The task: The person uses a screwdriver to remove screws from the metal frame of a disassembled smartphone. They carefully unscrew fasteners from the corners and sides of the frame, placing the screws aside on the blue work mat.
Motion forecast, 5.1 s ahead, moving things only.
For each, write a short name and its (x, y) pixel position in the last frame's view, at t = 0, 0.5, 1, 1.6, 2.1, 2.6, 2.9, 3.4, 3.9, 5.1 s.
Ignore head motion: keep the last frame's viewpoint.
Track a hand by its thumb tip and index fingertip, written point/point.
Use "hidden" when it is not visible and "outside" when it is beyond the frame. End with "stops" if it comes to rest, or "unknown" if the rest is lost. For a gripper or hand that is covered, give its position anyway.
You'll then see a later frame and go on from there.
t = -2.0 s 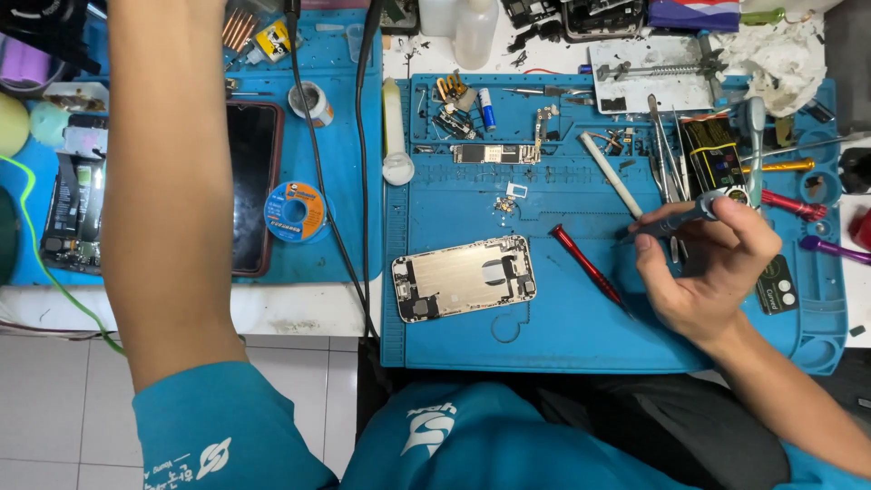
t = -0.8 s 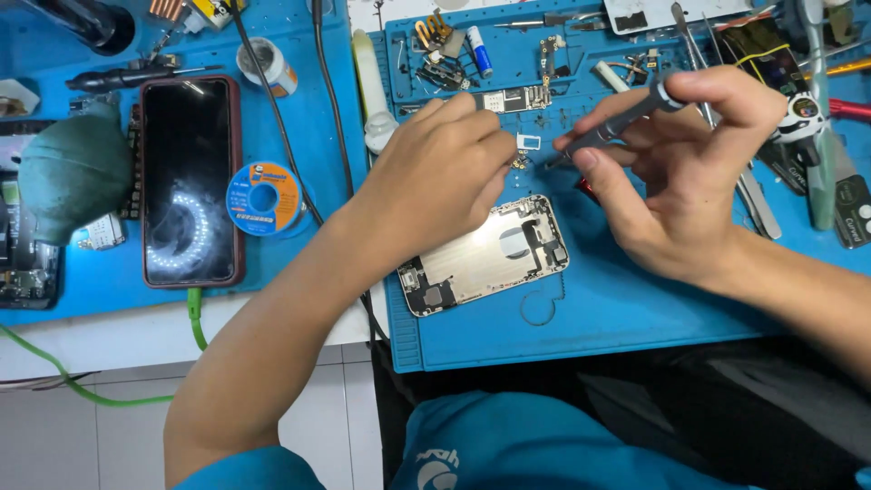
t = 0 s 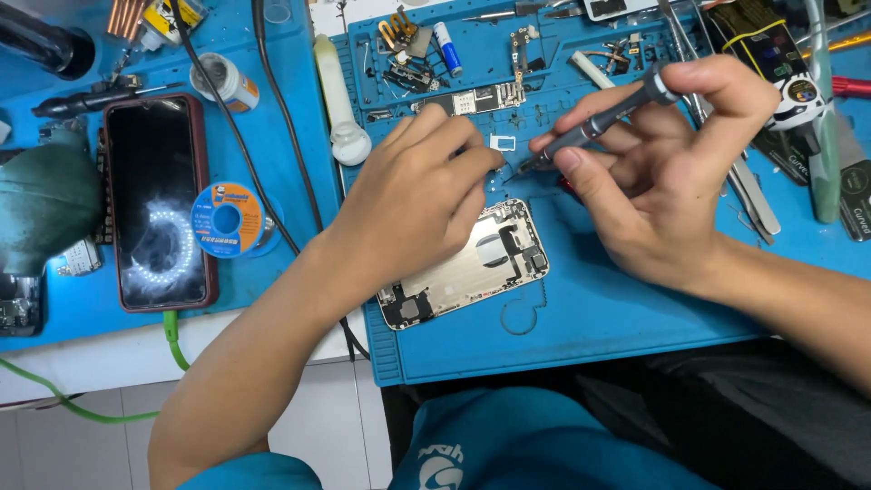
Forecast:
grey precision screwdriver: (599, 124) (635, 107) (636, 100) (604, 112) (612, 114) (626, 112) (644, 120) (645, 141) (644, 141) (640, 160)
left hand: (478, 179)/(497, 162) (524, 216)/(522, 194) (512, 188)/(502, 187) (486, 179)/(491, 163) (497, 199)/(498, 177) (508, 197)/(498, 197) (507, 194)/(498, 201) (507, 201)/(496, 202) (510, 203)/(497, 205) (503, 207)/(500, 210)
right hand: (567, 148)/(659, 100) (623, 131)/(698, 39) (617, 124)/(699, 40) (574, 133)/(664, 76) (592, 135)/(684, 59) (604, 135)/(703, 57) (620, 147)/(739, 64) (618, 165)/(753, 82) (618, 162)/(750, 79) (591, 182)/(740, 119)

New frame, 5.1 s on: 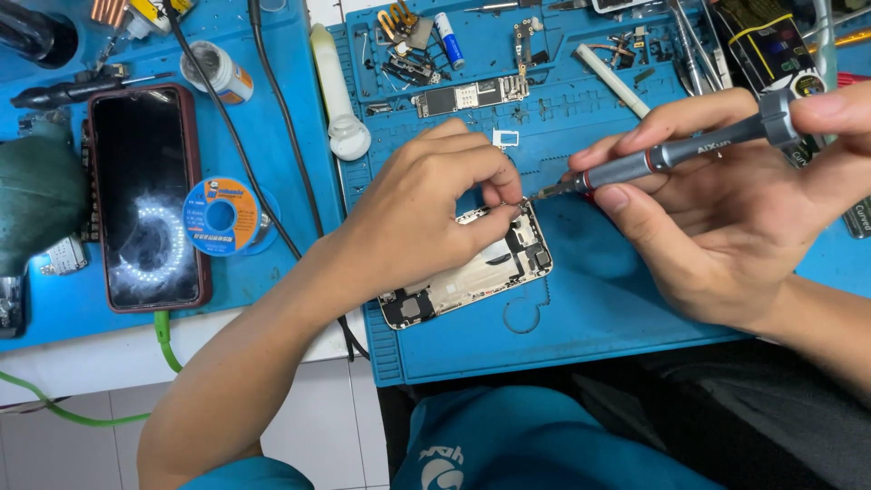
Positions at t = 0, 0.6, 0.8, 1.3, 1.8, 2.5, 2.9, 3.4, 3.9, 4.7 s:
grey precision screwdriver: (664, 157) (617, 205) (619, 213) (613, 213) (622, 263) (622, 274) (613, 292) (595, 316) (614, 270) (641, 246)
left hand: (513, 204)/(511, 208) (517, 255)/(518, 251) (514, 255)/(539, 257) (518, 261)/(545, 262) (512, 262)/(538, 266) (515, 266)/(543, 260) (512, 266)/(542, 262) (514, 271)/(541, 264) (472, 158)/(466, 153) (474, 183)/(473, 177)
right hand: (607, 180)/(781, 114) (602, 243)/(675, 156) (604, 252)/(671, 165) (593, 252)/(657, 171) (658, 266)/(612, 225) (639, 297)/(619, 293) (658, 309)/(599, 279) (595, 359)/(620, 320) (596, 290)/(670, 264) (611, 271)/(718, 233)

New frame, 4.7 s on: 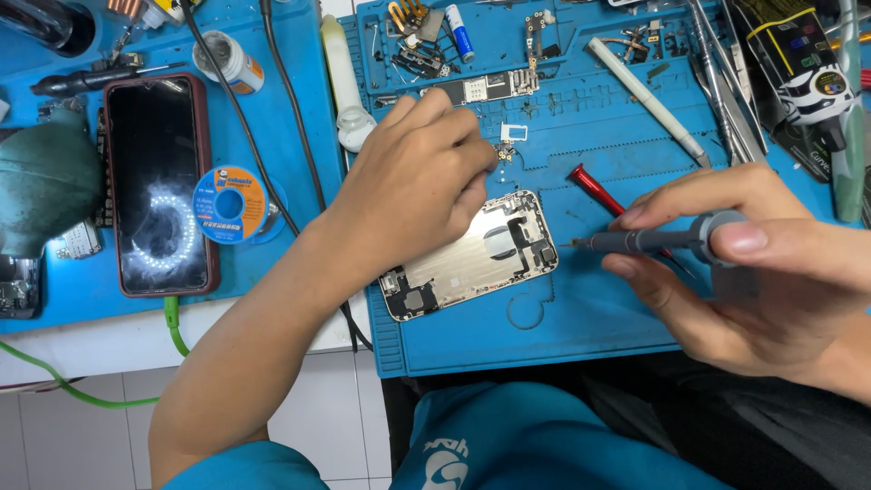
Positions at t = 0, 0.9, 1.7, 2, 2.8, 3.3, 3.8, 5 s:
grey precision screwdriver: (648, 241) (649, 244) (636, 248) (635, 246) (718, 244) (714, 255) (705, 255) (698, 260)
left hand: (482, 176)/(481, 170) (468, 161)/(495, 167) (484, 145)/(490, 164) (489, 148)/(492, 155) (528, 229)/(526, 222) (538, 241)/(538, 223) (534, 242)/(543, 221) (541, 246)/(549, 226)
right hand: (618, 266)/(727, 227) (614, 267)/(721, 221) (597, 268)/(690, 229) (595, 268)/(690, 227) (681, 252)/(719, 208) (672, 267)/(713, 219) (658, 264)/(702, 211) (641, 263)/(690, 215)

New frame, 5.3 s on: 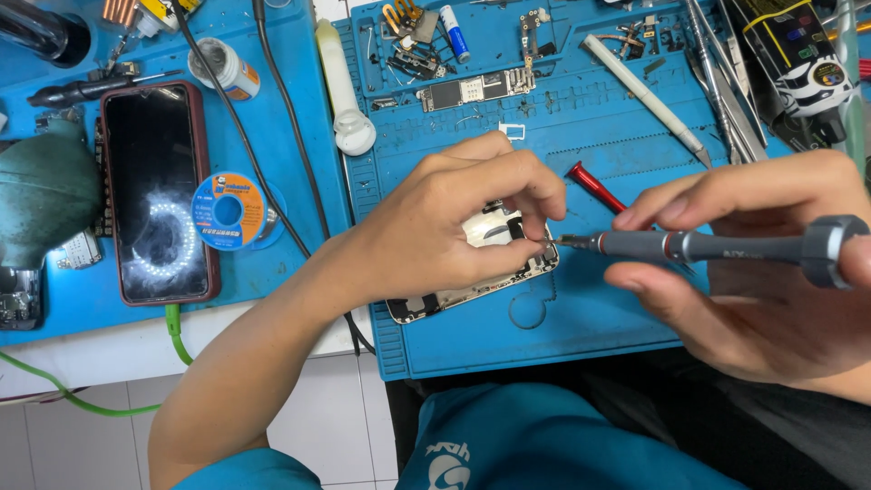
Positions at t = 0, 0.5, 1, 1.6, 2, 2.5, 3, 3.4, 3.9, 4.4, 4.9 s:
grey precision screwdriver: (691, 246) (626, 218) (616, 211) (610, 218) (652, 193) (660, 193) (658, 194) (654, 198) (657, 203) stops
left hand: (543, 239)/(557, 220) (539, 252)/(563, 220) (514, 251)/(546, 230) (517, 253)/(549, 232) (526, 238)/(550, 226) (534, 242)/(554, 230) (536, 245)/(554, 230) (541, 249)/(554, 230) (541, 246)/(554, 230) (545, 247)/(556, 231) (532, 245)/(559, 229)
right hand: (626, 262)/(705, 201) (598, 257)/(675, 187) (595, 252)/(656, 174) (587, 258)/(645, 193) (619, 237)/(722, 144) (628, 231)/(747, 125) (628, 234)/(743, 130) (623, 238)/(730, 135) (620, 242)/(725, 154) (617, 238)/(734, 166) (617, 238)/(738, 177)

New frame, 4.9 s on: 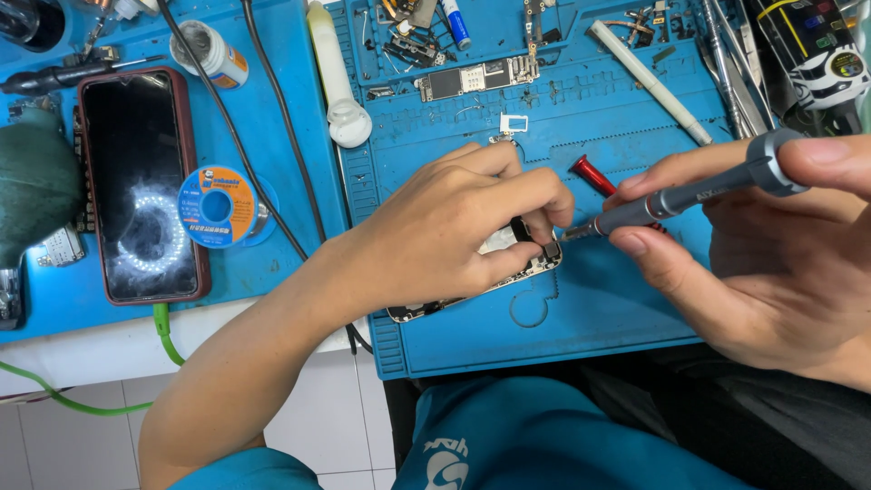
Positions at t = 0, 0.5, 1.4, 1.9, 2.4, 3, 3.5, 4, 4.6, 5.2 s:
grey precision screwdriver: (667, 203) (624, 193) (648, 196) (660, 197) (651, 202) (645, 208) (643, 210) (635, 221) (632, 215) (628, 214)
left hand: (532, 242)/(561, 227) (514, 228)/(545, 213) (523, 241)/(553, 222) (529, 236)/(554, 218) (524, 230)/(555, 219) (521, 233)/(557, 217) (524, 233)/(556, 216) (524, 229)/(554, 215) (531, 242)/(562, 216) (524, 243)/(560, 218)
right hand: (620, 235)/(757, 176) (600, 230)/(708, 147) (612, 230)/(740, 150) (620, 237)/(760, 143) (611, 234)/(763, 161) (607, 240)/(753, 167) (604, 244)/(751, 176) (596, 242)/(722, 191) (600, 245)/(686, 183) (605, 251)/(671, 184)

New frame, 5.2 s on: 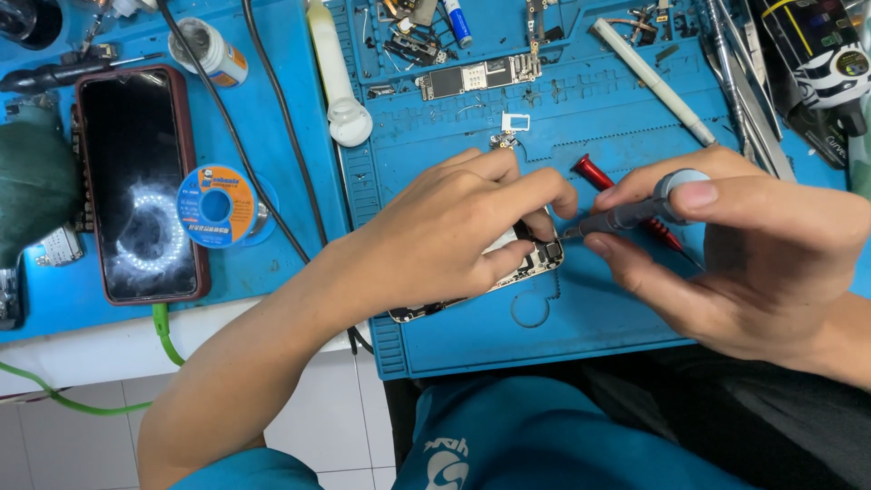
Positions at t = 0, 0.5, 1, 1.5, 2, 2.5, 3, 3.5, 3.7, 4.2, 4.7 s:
grey precision screwdriver: (627, 215) (627, 215) (623, 216) (620, 224) (628, 221) (647, 221) (688, 186) (690, 190) (694, 193) stops
left hand: (524, 243)/(560, 218) (526, 248)/(561, 221) (523, 248)/(562, 222) (525, 247)/(563, 220) (520, 241)/(553, 220) (517, 242)/(545, 217) (536, 241)/(557, 220) (539, 243)/(561, 218) (538, 240)/(561, 218) (539, 247)/(565, 218) (536, 243)/(575, 205)
right hand: (605, 252)/(671, 185) (601, 252)/(670, 189) (598, 252)/(663, 191) (589, 248)/(664, 206) (600, 253)/(614, 182) (616, 243)/(622, 197) (643, 202)/(651, 169) (645, 205)/(657, 168) (650, 210)/(657, 171) (654, 208)/(663, 171) (654, 208)/(664, 174)

